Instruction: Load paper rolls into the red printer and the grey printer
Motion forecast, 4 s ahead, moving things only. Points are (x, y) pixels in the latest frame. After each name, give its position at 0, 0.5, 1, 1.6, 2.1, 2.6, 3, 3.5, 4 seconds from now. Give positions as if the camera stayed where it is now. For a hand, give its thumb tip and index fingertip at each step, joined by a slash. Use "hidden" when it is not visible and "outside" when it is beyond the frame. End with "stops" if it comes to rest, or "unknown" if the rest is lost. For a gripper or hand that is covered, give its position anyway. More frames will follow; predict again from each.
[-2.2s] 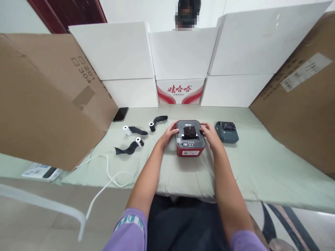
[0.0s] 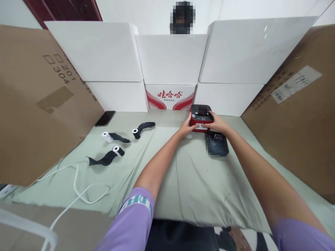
small grey printer: (217, 144) (214, 140) (170, 143) (171, 145) stops
left hand: (199, 126)/(191, 111) (180, 149)/(179, 134) (162, 140)/(166, 131) (164, 142)/(167, 134) (164, 143)/(168, 133) (164, 143)/(167, 132) stops
right hand: (201, 124)/(206, 110) (204, 149)/(228, 135) (162, 152)/(181, 134) (162, 155)/(181, 137) (163, 153)/(180, 138) (166, 150)/(180, 139) (182, 138)/(181, 132) (182, 136)/(178, 136) (175, 135)/(174, 139)

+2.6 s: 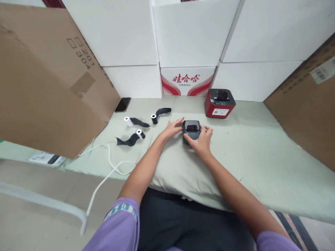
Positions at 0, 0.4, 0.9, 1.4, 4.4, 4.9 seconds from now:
black paper roll with white end: (154, 119) (154, 119) (154, 119) (154, 119) (157, 117) (162, 98)
right hand: (185, 134)/(199, 125) (201, 123)/(199, 118) (202, 121)/(196, 122) (194, 121)/(193, 125) (157, 118)/(156, 115) (166, 94)/(165, 96)

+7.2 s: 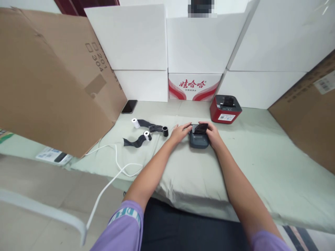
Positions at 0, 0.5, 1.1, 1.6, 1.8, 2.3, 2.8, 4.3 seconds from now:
red printer: (226, 109) (226, 109) (226, 109) (226, 109) (226, 109) (226, 109) (224, 109) (198, 136)
small grey printer: (199, 137) (199, 137) (197, 134) (238, 136) stops
left hand: (192, 127)/(192, 123) (194, 130)/(193, 123) (191, 127)/(193, 124) (192, 128)/(193, 124) (192, 128)/(193, 125) (191, 124)/(193, 119) (215, 107)/(214, 107) (186, 135)/(185, 125)
right hand: (201, 127)/(200, 123) (200, 129)/(202, 121) (188, 140)/(209, 124) (226, 139)/(262, 126) (227, 140)/(262, 127) unknown

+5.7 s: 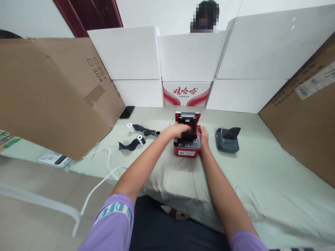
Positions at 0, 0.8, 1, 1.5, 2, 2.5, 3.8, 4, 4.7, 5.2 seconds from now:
black paper roll with white end: (188, 133) (116, 132) (112, 133) (118, 136) hidden hidden (120, 138) stops
white paper roll with black tail: (131, 128) (131, 128) (131, 128) (131, 128) (129, 126) (128, 120) (188, 134) (188, 135) hidden hidden
left hand: (188, 135)/(189, 134) (119, 134)/(119, 127) (118, 137)/(117, 130) (120, 139)/(120, 133) (130, 127)/(130, 123) (131, 120)/(130, 117) (190, 136)/(192, 137) (189, 138)/(191, 139) (177, 128)/(177, 120) (178, 132)/(178, 120)
right hand: (201, 125)/(197, 126) (200, 125)/(197, 127) (200, 126)/(197, 126) (199, 125)/(197, 127) (199, 125)/(197, 126) (199, 126)/(197, 126) (200, 126)/(197, 127) (200, 125)/(197, 123) (198, 129)/(198, 127) (196, 130)/(196, 122)

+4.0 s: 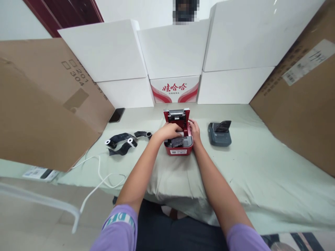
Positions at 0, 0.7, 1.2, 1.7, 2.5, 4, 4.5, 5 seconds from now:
red printer: (179, 140) (178, 137) (178, 137) (178, 138) (178, 137) (196, 101) (203, 108) (201, 108)
left hand: (181, 135)/(183, 137) (167, 127)/(167, 119) (168, 131)/(168, 119) (168, 132)/(168, 119) (166, 127)/(170, 121) (192, 114)/(186, 97) (199, 116)/(195, 103) unknown
right hand: (190, 122)/(188, 119) (189, 126)/(189, 124) (186, 127)/(186, 118) (187, 128)/(185, 120) (188, 124)/(184, 121) (200, 114)/(200, 105) (208, 112)/(211, 109) (215, 138)/(226, 129)

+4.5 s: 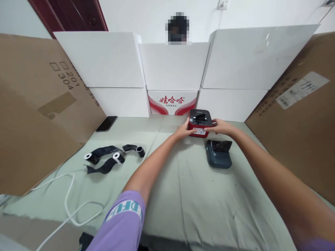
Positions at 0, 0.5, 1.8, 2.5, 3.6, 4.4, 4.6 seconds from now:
small grey printer: (218, 154) (218, 156) (170, 152) (171, 155) stops
right hand: (205, 128)/(208, 125) (214, 158)/(225, 149) (162, 161)/(181, 144) (173, 155)/(180, 142) (178, 148)/(181, 138) (182, 146)/(181, 140) (182, 146)/(181, 140)

